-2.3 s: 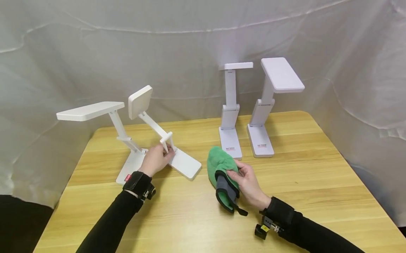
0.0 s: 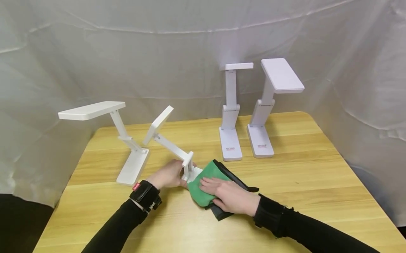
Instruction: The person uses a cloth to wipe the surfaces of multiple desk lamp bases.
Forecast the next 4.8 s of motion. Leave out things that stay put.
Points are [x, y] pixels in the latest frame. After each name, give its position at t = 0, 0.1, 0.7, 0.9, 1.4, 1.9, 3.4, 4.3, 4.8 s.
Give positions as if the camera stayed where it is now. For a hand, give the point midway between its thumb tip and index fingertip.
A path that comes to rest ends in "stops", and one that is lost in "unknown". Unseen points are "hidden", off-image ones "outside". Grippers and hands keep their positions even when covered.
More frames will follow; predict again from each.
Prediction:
green and gray cloth: [216, 187] [218, 188] [211, 183] [213, 187] [227, 184] [213, 185] [231, 185] [223, 187] [216, 188]
right hand: [207, 194] [210, 195] [201, 188] [206, 193] [217, 187] [204, 189] [220, 188] [210, 188] [203, 187]

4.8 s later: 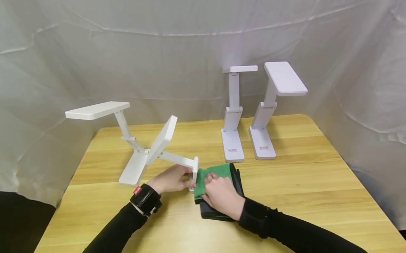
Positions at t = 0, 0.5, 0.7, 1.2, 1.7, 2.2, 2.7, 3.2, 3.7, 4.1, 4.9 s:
white folding desk lamp: [185, 162] [185, 162] [185, 161] [185, 161] [185, 161] [185, 161] [185, 161] [185, 159] [188, 152] stops
green and gray cloth: [218, 189] [225, 188] [234, 189] [222, 185] [229, 186] [224, 184] [228, 185] [227, 187] [223, 195] [215, 188] [219, 193]
left hand: [197, 183] [198, 183] [197, 183] [199, 182] [198, 181] [198, 182] [198, 181] [198, 177] [195, 173] [197, 173] [198, 174]
right hand: [206, 188] [213, 189] [222, 190] [210, 188] [218, 190] [213, 186] [217, 185] [212, 178] [212, 181] [208, 172] [210, 178]

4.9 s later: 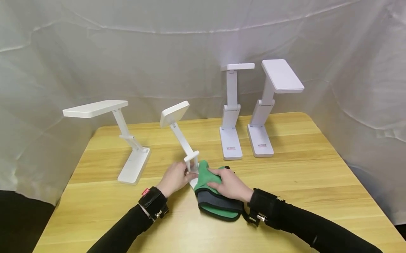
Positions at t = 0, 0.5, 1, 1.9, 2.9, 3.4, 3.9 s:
green and gray cloth: [218, 190] [220, 191] [218, 189] [217, 190] [210, 193] [215, 196] [214, 190]
right hand: [208, 176] [210, 179] [207, 176] [208, 177] [201, 190] [205, 192] [205, 180]

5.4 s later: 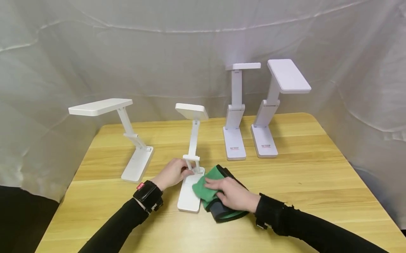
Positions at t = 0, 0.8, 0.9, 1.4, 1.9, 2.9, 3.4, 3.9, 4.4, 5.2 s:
white folding desk lamp: [192, 151] [194, 151] [194, 152] [193, 152] [196, 152] [196, 154] [195, 147] [198, 146] stops
green and gray cloth: [219, 193] [209, 202] [207, 201] [217, 205] [227, 185] [214, 189] [221, 192] [216, 187] [219, 202] [227, 198]
left hand: [196, 171] [196, 173] [196, 173] [196, 172] [195, 175] [193, 183] [196, 179] [202, 166] stops
right hand: [210, 186] [201, 205] [199, 203] [209, 200] [219, 171] [208, 173] [218, 174] [211, 171] [211, 185] [217, 182]

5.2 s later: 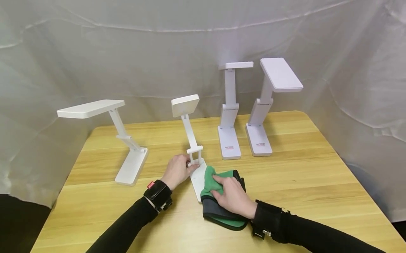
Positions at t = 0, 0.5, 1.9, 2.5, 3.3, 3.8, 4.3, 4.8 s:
white folding desk lamp: [193, 145] [193, 144] [187, 148] [181, 154] stops
green and gray cloth: [223, 197] [216, 183] [215, 187] [216, 180] [214, 173] [216, 175] [214, 174] [226, 176]
left hand: [198, 165] [197, 164] [197, 173] [190, 175] stops
right hand: [212, 182] [205, 176] [203, 193] [209, 198] [198, 183] [202, 180] [201, 180] [213, 184]

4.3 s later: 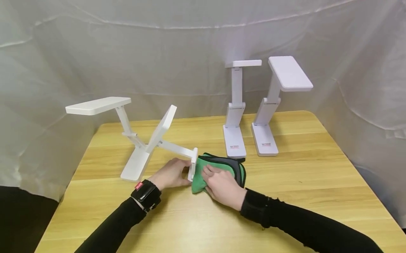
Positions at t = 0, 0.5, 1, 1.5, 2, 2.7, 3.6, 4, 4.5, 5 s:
green and gray cloth: [219, 174] [230, 176] [218, 173] [229, 176] [219, 174] [234, 180] [238, 185] [230, 178] [227, 180] [230, 188]
right hand: [206, 180] [217, 183] [205, 181] [217, 184] [206, 182] [227, 175] [228, 179] [218, 180] [216, 180] [221, 185]

